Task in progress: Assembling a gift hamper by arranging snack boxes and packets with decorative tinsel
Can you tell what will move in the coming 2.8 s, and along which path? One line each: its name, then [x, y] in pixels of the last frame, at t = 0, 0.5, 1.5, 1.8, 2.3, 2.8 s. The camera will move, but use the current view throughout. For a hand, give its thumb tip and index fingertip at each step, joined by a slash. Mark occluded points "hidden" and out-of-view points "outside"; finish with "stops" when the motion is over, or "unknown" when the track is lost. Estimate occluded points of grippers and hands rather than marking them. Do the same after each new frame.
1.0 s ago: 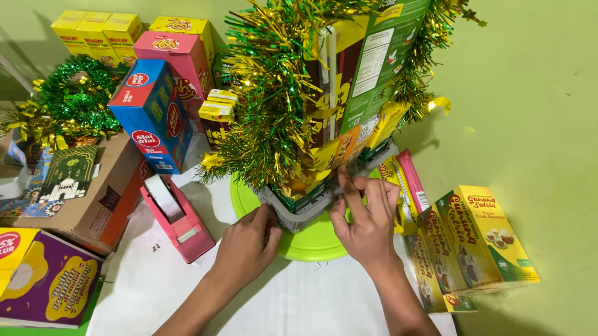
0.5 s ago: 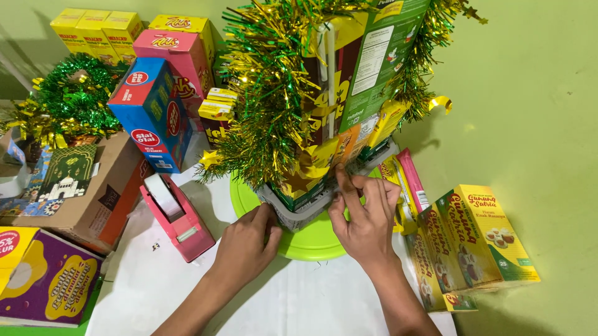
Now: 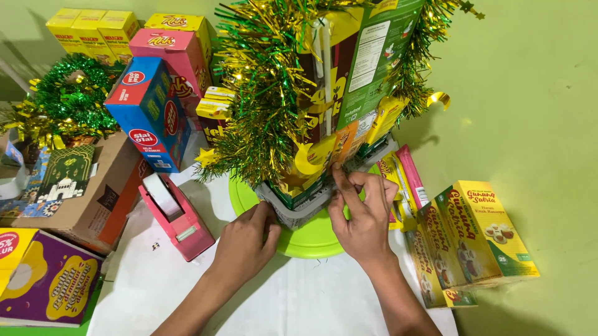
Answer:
left hand: [273, 226]/[269, 223] [273, 226]/[268, 224] [272, 226]/[268, 224] [272, 227]/[268, 224] [272, 227]/[268, 224] [261, 218]/[254, 217]
right hand: [340, 190]/[335, 167] [342, 192]/[338, 170] [342, 195]/[339, 181] [384, 191]/[367, 168] [354, 191]/[359, 179] [358, 191]/[361, 183]

